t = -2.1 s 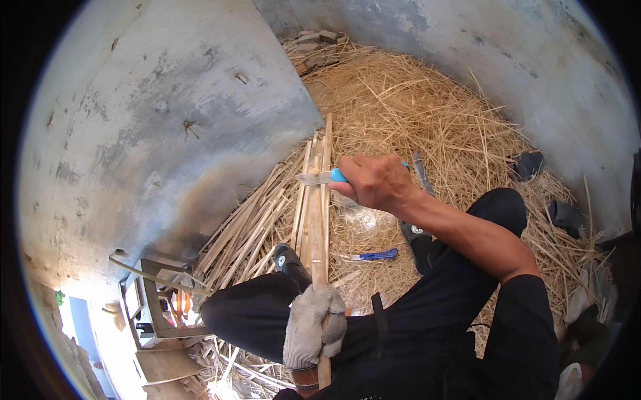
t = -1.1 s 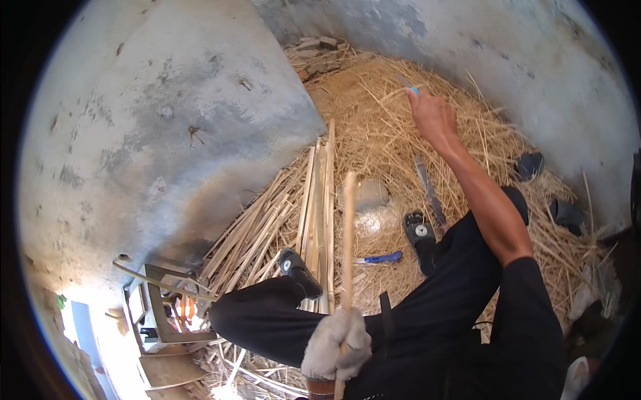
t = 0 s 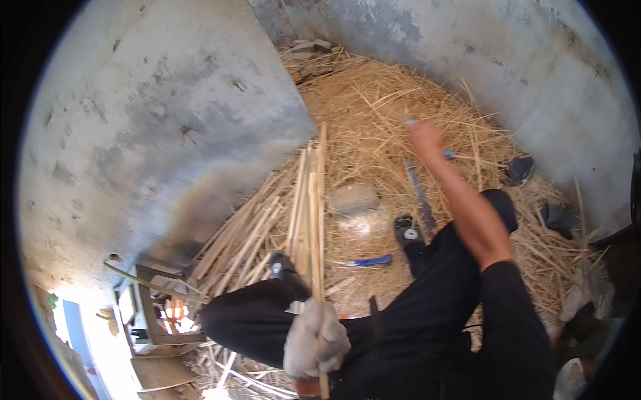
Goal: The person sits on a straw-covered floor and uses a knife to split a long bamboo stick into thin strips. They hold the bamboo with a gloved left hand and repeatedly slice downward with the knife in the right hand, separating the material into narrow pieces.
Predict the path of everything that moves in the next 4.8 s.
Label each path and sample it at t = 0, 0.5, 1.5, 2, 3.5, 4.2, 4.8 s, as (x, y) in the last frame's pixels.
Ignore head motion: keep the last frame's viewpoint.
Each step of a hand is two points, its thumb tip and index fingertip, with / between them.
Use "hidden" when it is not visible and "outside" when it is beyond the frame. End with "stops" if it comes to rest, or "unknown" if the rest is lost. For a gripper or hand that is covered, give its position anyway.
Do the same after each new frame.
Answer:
flat bamboo stick: (317, 278) (318, 278) (317, 276) (303, 279) (308, 274) (301, 282) (342, 281)
knife with light blue handle: (412, 124) (334, 204) (341, 227) (326, 194) (333, 205) (376, 134) (362, 146)
left hand: (305, 293)/(326, 322) (310, 295)/(331, 317) (328, 299)/(346, 308) (317, 292)/(328, 307) (304, 291)/(320, 312) (299, 304)/(318, 327) (325, 317)/(338, 346)
right hand: (384, 137)/(399, 142) (326, 216)/(345, 203) (334, 243)/(352, 229) (335, 189)/(355, 190) (327, 210)/(347, 203) (368, 141)/(379, 153) (350, 156)/(369, 164)

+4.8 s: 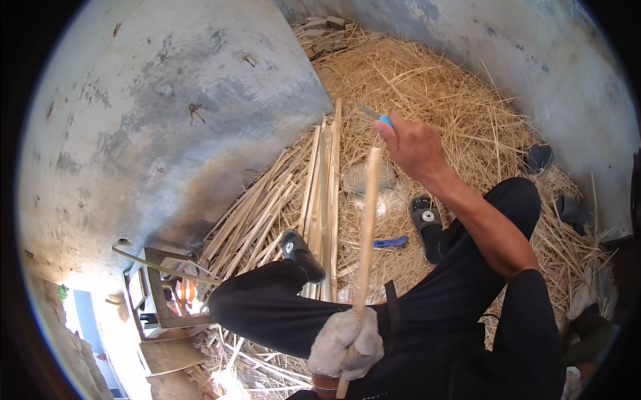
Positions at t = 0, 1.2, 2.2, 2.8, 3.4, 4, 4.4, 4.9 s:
flat bamboo stick: (364, 268) (331, 258) (360, 254) (336, 250) (340, 251) (364, 256) (329, 254) (338, 259)
knife with light blue handle: (386, 121) (354, 221) (408, 99) (362, 221) (366, 212) (389, 143) (370, 202) (364, 157)
left hand: (343, 307)/(355, 338) (332, 271)/(347, 287) (334, 292)/(342, 322) (316, 266)/(334, 311) (321, 266)/(341, 309) (339, 280)/(368, 310) (317, 279)/(347, 292) (338, 280)/(356, 301)
right hand: (374, 131)/(392, 141) (343, 230)/(365, 215) (392, 110)/(410, 130) (352, 233)/(378, 216) (360, 224)/(381, 211) (381, 150)/(397, 165) (363, 209)/(380, 207) (366, 165)/(388, 165)

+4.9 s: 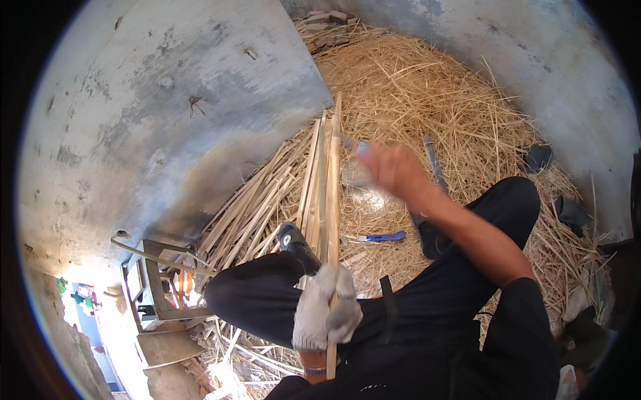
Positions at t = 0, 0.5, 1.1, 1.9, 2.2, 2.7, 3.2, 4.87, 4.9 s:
flat bamboo stick: (334, 250) (337, 247) (340, 246) (336, 251) (333, 251) (321, 249) (331, 252) (365, 263) (345, 257)
knife with light blue handle: (362, 149) (358, 209) (383, 155) (358, 194) (355, 191) (382, 130) (354, 186) (406, 92) (403, 90)
left hand: (333, 271)/(350, 292) (339, 267)/(359, 272) (341, 271)/(364, 279) (343, 277)/(359, 276) (342, 276)/(355, 278) (327, 277)/(347, 281) (341, 281)/(353, 283) (354, 302)/(363, 317) (348, 295)/(360, 308)
right hand: (364, 157)/(386, 158) (349, 226)/(371, 209) (377, 160)/(392, 165) (355, 203)/(375, 196) (347, 204)/(371, 190) (380, 134)/(392, 150) (345, 189)/(372, 181) (396, 108)/(412, 130) (393, 112)/(409, 134)

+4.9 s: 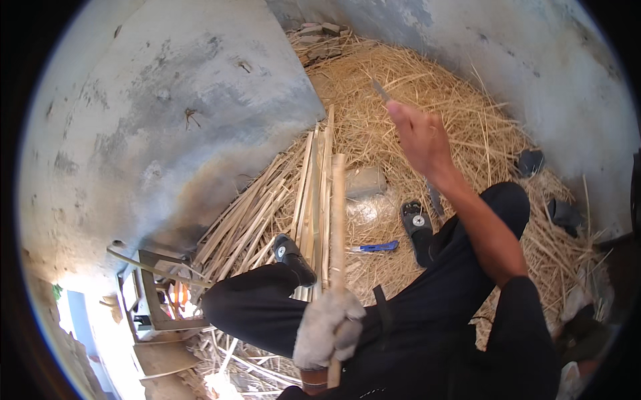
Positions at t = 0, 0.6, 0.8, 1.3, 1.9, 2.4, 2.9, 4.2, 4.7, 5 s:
flat bamboo stick: (338, 265) (325, 263) (334, 270) (326, 263) (329, 263) (326, 265) (331, 266) (362, 275) (323, 265) (323, 268)
knife with light blue handle: (390, 101) (346, 201) (409, 89) (353, 207) (353, 206) (348, 212) (354, 192) (424, 89) (345, 216) (348, 172)
left hand: (342, 302)/(354, 314) (342, 290)/(354, 291) (341, 298)/(357, 301) (323, 293)/(341, 311) (320, 293)/(340, 319) (316, 292)/(332, 319) (322, 292)/(342, 320) (336, 316)/(347, 342) (305, 288)/(322, 320) (314, 293)/(325, 326)
right hand: (380, 123)/(397, 144) (342, 193)/(365, 190) (394, 104)/(404, 127) (342, 211)/(365, 204) (342, 220)/(367, 208) (339, 224)/(364, 211) (342, 208)/(370, 195) (398, 104)/(411, 131) (338, 229)/(362, 217) (345, 178)/(372, 179)

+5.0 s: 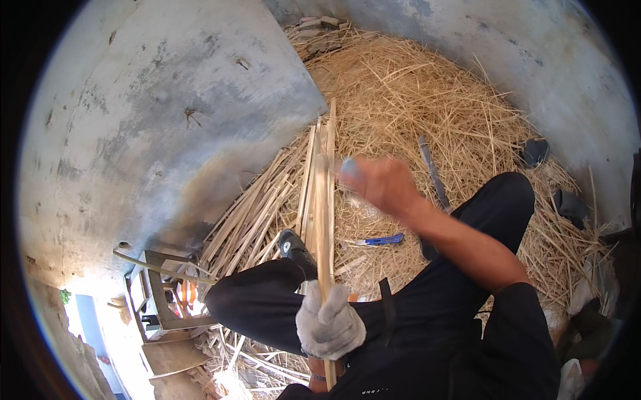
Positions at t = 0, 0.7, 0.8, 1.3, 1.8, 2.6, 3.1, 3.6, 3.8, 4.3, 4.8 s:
flat bamboo stick: (324, 265) (325, 266) (323, 267) (332, 266) (323, 266) (323, 265) (324, 270) (326, 266) (338, 276) (325, 265) (335, 262)
knife with light blue handle: (349, 167) (346, 200) (347, 173) (354, 184) (374, 145) (385, 145) (347, 228) (350, 219) (359, 152) (347, 218) (363, 187)
left hand: (315, 290)/(326, 324) (307, 290)/(327, 321) (311, 291)/(328, 320) (318, 292)/(339, 322) (321, 295)/(342, 312) (328, 290)/(349, 295) (329, 293)/(345, 303) (329, 294)/(346, 306) (341, 301)/(357, 313) (335, 285)/(347, 286) (347, 289)/(359, 294)
right hand: (346, 173)/(374, 173) (334, 210)/(361, 199) (342, 175)/(368, 175) (343, 194)/(367, 191) (371, 152)/(388, 165) (379, 154)/(391, 164) (335, 228)/(357, 217) (342, 231)/(362, 218) (354, 156)/(376, 169) (340, 230)/(356, 217) (354, 193)/(374, 192)

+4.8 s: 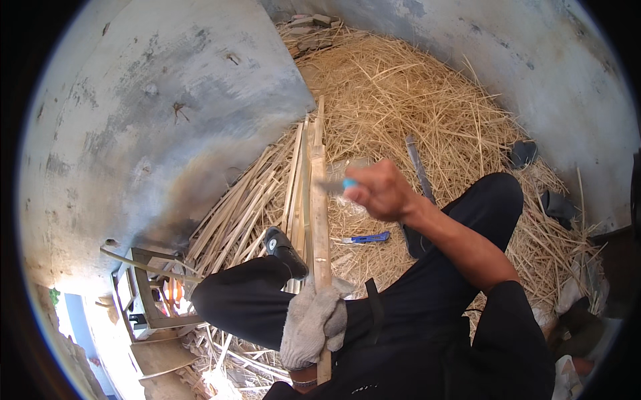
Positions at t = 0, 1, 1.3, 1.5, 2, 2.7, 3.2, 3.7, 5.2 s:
flat bamboo stick: (322, 259) (314, 260) (315, 262) (326, 270) (311, 263) (316, 264) (296, 267) (307, 260) (366, 271)
knife with light blue handle: (350, 184) (336, 202) (336, 209) (359, 121) (334, 195) (329, 210) (356, 123) (326, 193) (358, 108)
left hand: (335, 285)/(347, 291) (313, 289)/(333, 305) (313, 285)/(333, 305) (324, 298)/(338, 315) (312, 290)/(331, 311) (312, 286)/(331, 306) (293, 289)/(311, 308) (308, 290)/(319, 310) (343, 308)/(351, 328)
right hand: (340, 189)/(360, 189) (325, 216)/(352, 208) (327, 213)/(353, 203) (348, 136)/(369, 154) (323, 202)/(351, 198) (320, 215)/(349, 204) (355, 127)/(369, 144) (328, 186)/(350, 182) (353, 122)/(375, 141)

